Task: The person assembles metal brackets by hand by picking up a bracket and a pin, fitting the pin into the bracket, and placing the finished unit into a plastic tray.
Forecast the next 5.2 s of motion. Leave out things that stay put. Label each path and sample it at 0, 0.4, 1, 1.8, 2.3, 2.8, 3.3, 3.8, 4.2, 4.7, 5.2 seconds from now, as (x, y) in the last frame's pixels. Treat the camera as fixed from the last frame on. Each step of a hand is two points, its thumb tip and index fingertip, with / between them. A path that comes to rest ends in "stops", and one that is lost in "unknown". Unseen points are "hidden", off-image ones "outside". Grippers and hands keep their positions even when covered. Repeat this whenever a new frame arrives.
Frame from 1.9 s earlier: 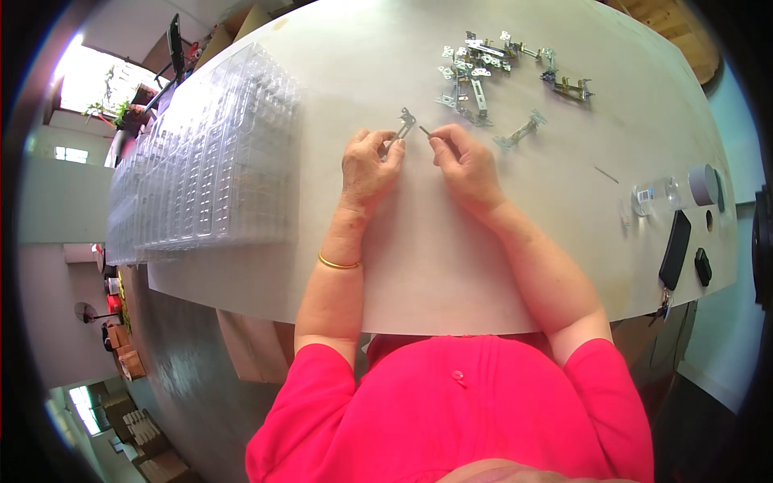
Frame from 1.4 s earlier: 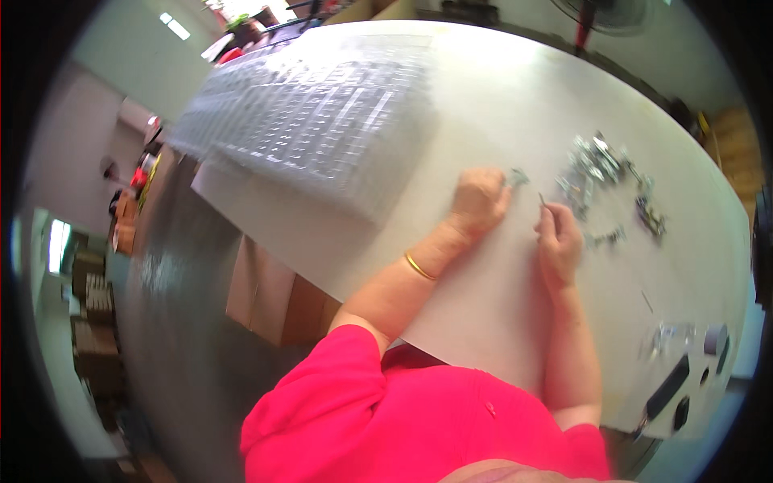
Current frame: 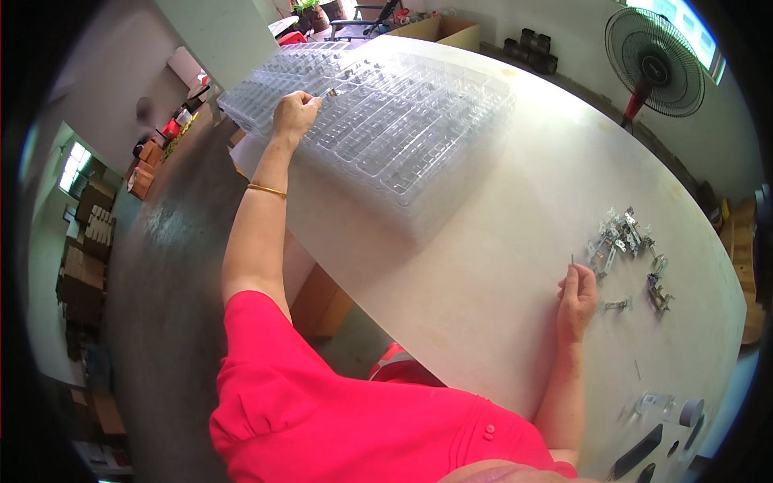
thin metal pin: (572, 261) (572, 258) (566, 262) hidden hidden (533, 251) (567, 254) (572, 239) (568, 239) (567, 235) (579, 242)
metal bracket: (616, 304) (616, 304) (616, 304) (616, 304) (616, 300) (587, 218) (554, 222) (554, 228) (551, 226) (554, 235) (562, 251)
left hand: (318, 97)/(312, 103) (322, 102)/(316, 106) (336, 91)/(334, 89) (610, 300)/(608, 287) (607, 288)/(606, 280) (574, 213)/(573, 214) (549, 230)/(552, 219) (551, 240)/(553, 225) (543, 238)/(551, 222) (542, 243)/(557, 231) (546, 248)/(563, 242)
right hand: (572, 269)/(568, 269) (571, 268)/(568, 267) (566, 269)/(564, 266) (526, 265)/(535, 260) (523, 271)/(527, 270) (538, 263)/(537, 261) (567, 263)/(563, 263) (574, 246)/(571, 245) (569, 248)/(567, 247) (567, 247)/(566, 243) (577, 248)/(575, 249)

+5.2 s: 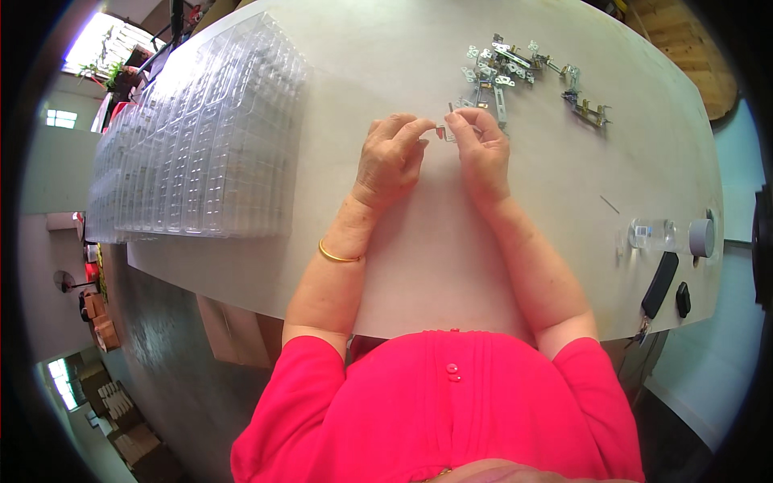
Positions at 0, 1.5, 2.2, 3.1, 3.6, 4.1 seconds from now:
thin metal pin: (451, 109) (437, 107) (456, 105) (444, 109) (417, 122) (419, 123)
metal bracket: (435, 132) (415, 119) (421, 123) (407, 115) (398, 120) (406, 122)
left hand: (417, 137)/(430, 121) (411, 134)/(412, 115) (415, 138)/(417, 120) (390, 116)/(407, 104) (389, 116)/(405, 125) (398, 121)/(409, 126)
right hand: (452, 117)/(451, 118) (445, 122)/(434, 118) (460, 111)/(452, 114) (452, 114)/(443, 120) (427, 129)/(423, 135) (427, 129)/(423, 132)

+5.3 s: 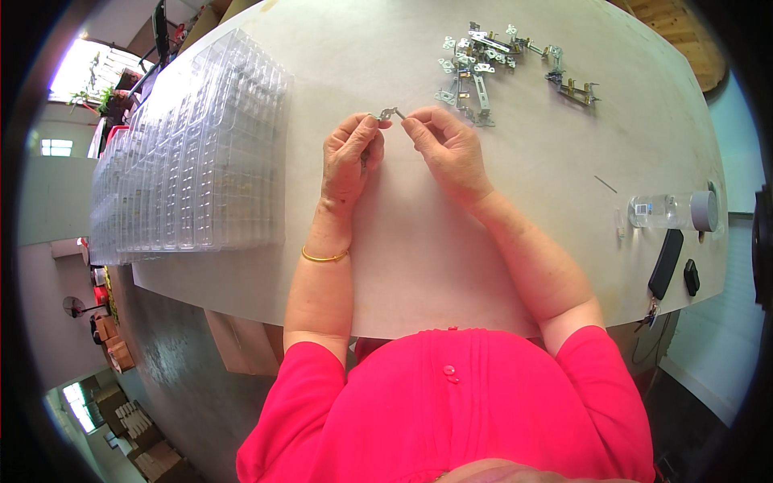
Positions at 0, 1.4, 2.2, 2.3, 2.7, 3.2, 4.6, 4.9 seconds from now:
metal bracket: (380, 120) (413, 141) (408, 126) (408, 125) (386, 105) (390, 108) (419, 112) (427, 114)
left hand: (368, 119)/(386, 124) (412, 146)/(408, 145) (399, 141)/(412, 121) (400, 142)/(412, 123) (387, 127)/(386, 102) (391, 132)/(384, 103) (418, 131)/(418, 107) (425, 135)/(418, 112)
right hand: (409, 124)/(408, 127) (412, 117)/(408, 117) (424, 108)/(419, 109) (423, 108)/(419, 109) (413, 122)/(411, 117) (411, 133)/(409, 129) (435, 110)/(428, 108) (439, 112)/(432, 108)

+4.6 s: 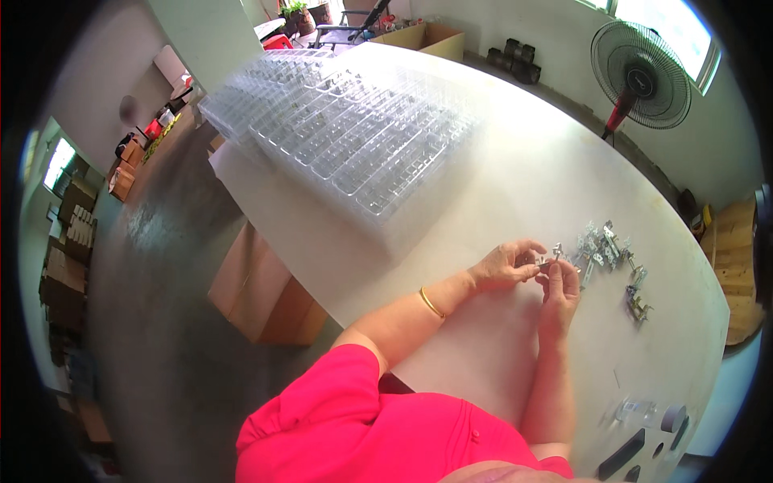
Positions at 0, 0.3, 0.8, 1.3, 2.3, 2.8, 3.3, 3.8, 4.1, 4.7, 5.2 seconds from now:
thin metal pin: hidden hidden hidden (555, 258) (535, 265) (533, 270) (530, 271) (506, 262) (493, 270) hidden hidden
metal bracket: (545, 260) (548, 264) (545, 263) (541, 243) (347, 71) (361, 78) (357, 86) hidden hidden hidden hidden
metal bracket: (578, 264) (578, 264) (578, 264) (578, 264) (578, 264) (578, 264) (578, 264) (578, 264) (578, 264) (578, 264) (566, 288)
slotted metal bracket: (588, 275) (588, 275) (588, 275) (588, 275) (588, 275) (588, 275) (588, 275) (588, 275) (588, 275) (588, 275) (577, 297)
left hand: (534, 271)/(545, 255) (536, 276)/(542, 259) (534, 272)/(536, 261) (533, 253)/(531, 247) (348, 69)/(339, 74) (359, 79)/(345, 74) (353, 84)/(345, 78) (477, 97)/(475, 89) (580, 238)/(578, 224) (583, 242)/(576, 235) (588, 269)/(580, 268)
right hand: (556, 267)/(553, 262) (557, 270)/(555, 264) (556, 267)/(552, 262) (553, 267)/(550, 262) (536, 273)/(535, 269) (533, 278)/(533, 274) (532, 280)/(532, 275) (512, 273)/(513, 268) (502, 279)/(502, 275) (490, 279)/(486, 270) (498, 283)/(494, 273)

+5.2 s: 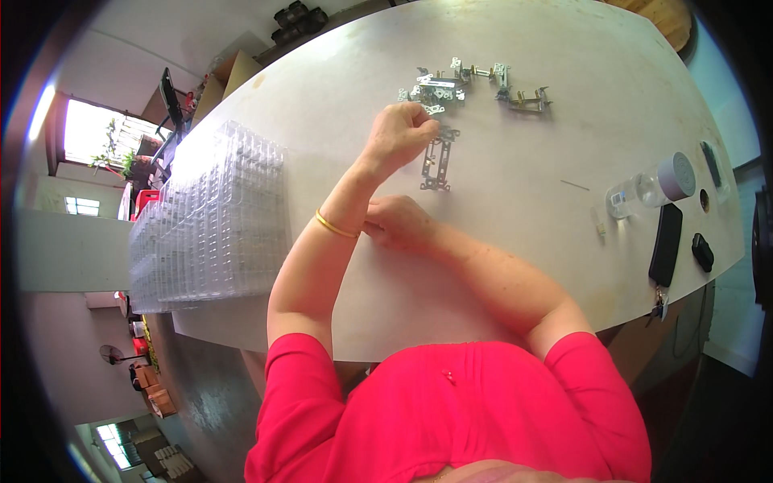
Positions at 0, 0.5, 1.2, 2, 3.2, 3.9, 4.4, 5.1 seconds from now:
metal bracket: (429, 163) (426, 160) (423, 156) (360, 154) (369, 179) (380, 178) stops
slotted metal bracket: (444, 159) (449, 143) (437, 154) (373, 145) (385, 176) (395, 171) (417, 159) (402, 178)
left hand: (430, 128)/(425, 133) (440, 141)/(434, 142) (430, 122)/(427, 125) (343, 124)/(347, 128) (354, 153)/(359, 154) (362, 158)/(367, 152) (362, 161)/(368, 154) (372, 162)/(380, 157)
right hand: (364, 225)/(353, 221) (362, 218)/(357, 213) (365, 223)/(364, 224) (381, 173)/(380, 175) (389, 169)/(390, 168) (395, 155)/(397, 153) (415, 132)/(418, 132) (391, 156)/(394, 150)

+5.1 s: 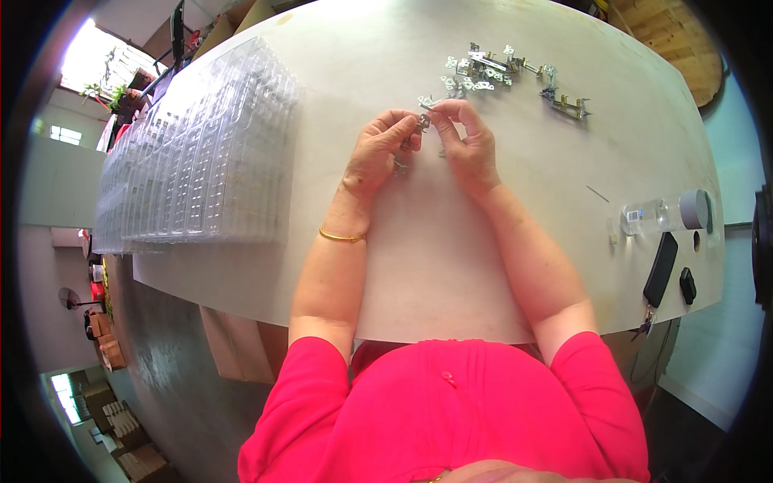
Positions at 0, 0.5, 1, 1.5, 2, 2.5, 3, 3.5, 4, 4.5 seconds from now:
thin metal pin: (428, 109) (426, 104) (440, 93) (429, 105) (425, 105) (427, 109) (439, 94) (430, 101) stops
metal bracket: (409, 140) (414, 137) (413, 118) (411, 108) (414, 113) (419, 115) (405, 105) (408, 105) stops
left hand: (408, 118)/(415, 117) (410, 114)/(427, 121) (404, 111)/(419, 117) (400, 109)/(406, 112) (411, 114)/(411, 114) (419, 122)/(418, 118) (393, 107)/(402, 112) (392, 106)/(401, 110) (394, 107)/(402, 111) (398, 108)/(403, 111)
right hand: (433, 117)/(437, 112) (435, 115)/(437, 111) (447, 103)/(451, 101) (437, 113)/(439, 111) (439, 113)/(440, 109) (434, 114)/(438, 114) (444, 101)/(444, 104) (437, 109)/(437, 112) stops

